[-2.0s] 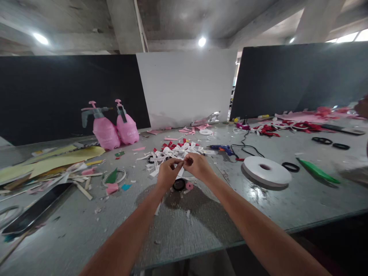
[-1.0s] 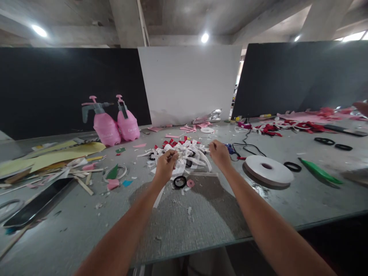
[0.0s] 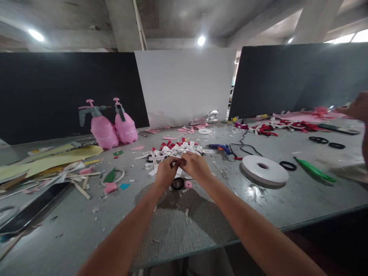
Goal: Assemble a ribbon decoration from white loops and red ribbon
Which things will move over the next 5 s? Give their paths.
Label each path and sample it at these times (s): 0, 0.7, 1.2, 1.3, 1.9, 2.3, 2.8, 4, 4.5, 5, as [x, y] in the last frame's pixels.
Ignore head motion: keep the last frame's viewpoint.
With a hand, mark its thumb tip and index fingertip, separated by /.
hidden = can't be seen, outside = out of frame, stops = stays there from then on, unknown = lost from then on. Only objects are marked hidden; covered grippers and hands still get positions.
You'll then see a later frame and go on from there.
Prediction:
right hand: [183, 162]/[181, 162] [184, 155]/[183, 156] [184, 161]/[181, 160] [186, 160]/[183, 159] [183, 157]/[183, 167] [183, 160]/[187, 167] [186, 154]/[186, 155] [193, 152]/[192, 154] [195, 146]/[197, 141] [182, 157]/[185, 163]

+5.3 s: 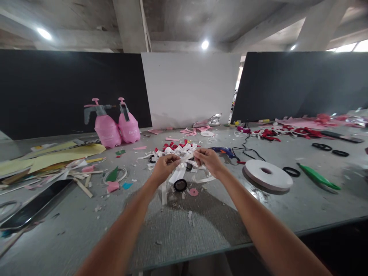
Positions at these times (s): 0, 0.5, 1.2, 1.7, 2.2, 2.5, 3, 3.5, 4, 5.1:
white ribbon strip: [186, 157] [186, 150] [186, 158] [184, 151] [183, 148] [185, 149] [179, 145] [177, 147] [190, 152] [180, 156]
left hand: [182, 162]/[180, 163] [171, 154]/[171, 152] [184, 159]/[181, 167] [162, 146]/[156, 159] [155, 146]/[150, 155] [165, 152]/[161, 152] [172, 143]/[168, 148] [152, 153]/[150, 152] [184, 145]/[188, 155] [156, 144]/[160, 146]
right hand: [193, 153]/[196, 160] [205, 146]/[209, 152] [192, 156]/[195, 162] [208, 146]/[211, 151] [212, 144]/[211, 143] [217, 148]/[215, 145] [185, 143]/[186, 152] [201, 142]/[205, 149] [194, 141]/[195, 151] [197, 142]/[194, 144]

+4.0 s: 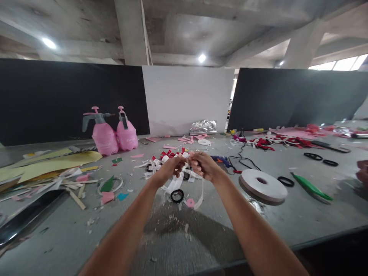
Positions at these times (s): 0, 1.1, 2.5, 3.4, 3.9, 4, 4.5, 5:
white ribbon strip: [187, 163] [178, 166] [178, 165] [169, 178] [170, 172] [170, 172] [179, 166] [178, 163]
left hand: [182, 156]/[186, 166] [154, 153]/[158, 156] [167, 156]/[167, 156] [165, 155]/[164, 155] [159, 153]/[159, 155] [156, 152]/[157, 154] [169, 157]/[168, 159] [175, 159]/[174, 161]
right hand: [191, 152]/[192, 161] [195, 152]/[192, 154] [191, 156]/[188, 155] [174, 176]/[175, 182] [175, 171]/[176, 173] [176, 176]/[175, 177] [193, 154]/[190, 158] [182, 160]/[182, 155]

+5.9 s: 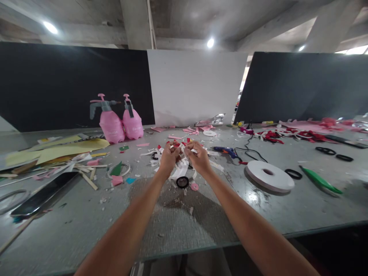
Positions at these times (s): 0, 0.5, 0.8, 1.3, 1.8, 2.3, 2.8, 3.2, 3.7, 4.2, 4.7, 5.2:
white ribbon strip: [183, 149] [184, 147] [184, 149] [184, 158] [182, 157] [184, 156] [184, 155] [186, 153] [188, 151] [183, 150] [180, 150] [185, 152]
left hand: [182, 148]/[178, 144] [186, 152]/[183, 141] [186, 155]/[186, 144] [185, 155]/[182, 144] [176, 150]/[179, 151] [181, 151]/[182, 153] [181, 152]/[180, 153] [183, 153]/[183, 154] [184, 156]/[184, 156] [180, 151]/[178, 153] [177, 146]/[176, 140] [180, 154]/[179, 150]
right hand: [186, 149]/[186, 151] [188, 147]/[187, 149] [186, 150]/[187, 151] [183, 159]/[184, 161] [187, 152]/[187, 154] [186, 151]/[187, 154] [186, 151]/[185, 149] [190, 150]/[189, 147] [192, 152]/[192, 149] [188, 150]/[187, 154] [187, 150]/[184, 152] [190, 149]/[190, 149]

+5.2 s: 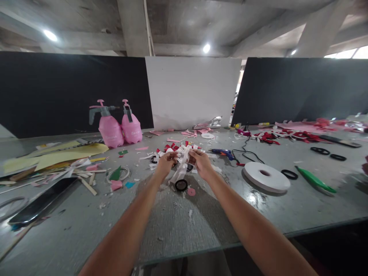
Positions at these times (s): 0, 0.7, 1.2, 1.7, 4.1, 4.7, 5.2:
left hand: [178, 157]/[178, 153] [181, 155]/[179, 160] [183, 156]/[181, 157] [185, 159]/[183, 152] [176, 149]/[178, 153] [175, 151]/[172, 149] [179, 153]/[178, 152]
right hand: [188, 152]/[188, 152] [183, 157]/[183, 158] [186, 153]/[185, 155] [185, 154]/[184, 156] [185, 152]/[186, 154] [191, 149]/[190, 153] [190, 149]/[189, 153]

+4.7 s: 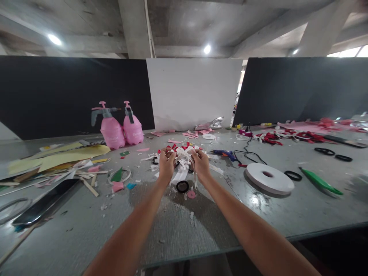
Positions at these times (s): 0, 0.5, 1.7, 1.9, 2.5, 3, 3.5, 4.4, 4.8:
left hand: [176, 152]/[173, 150] [180, 154]/[179, 154] [181, 155]/[180, 149] [187, 159]/[186, 153] [181, 154]/[180, 159] [179, 155]/[179, 157] [181, 154]/[180, 151] [183, 154]/[183, 151] [186, 154]/[184, 151]
right hand: [192, 150]/[191, 154] [191, 150]/[190, 154] [185, 158]/[186, 157] [189, 155]/[189, 158] [185, 158]/[186, 161] [181, 162]/[180, 156] [179, 166]/[176, 155] [188, 159]/[183, 150] [187, 152]/[185, 146]

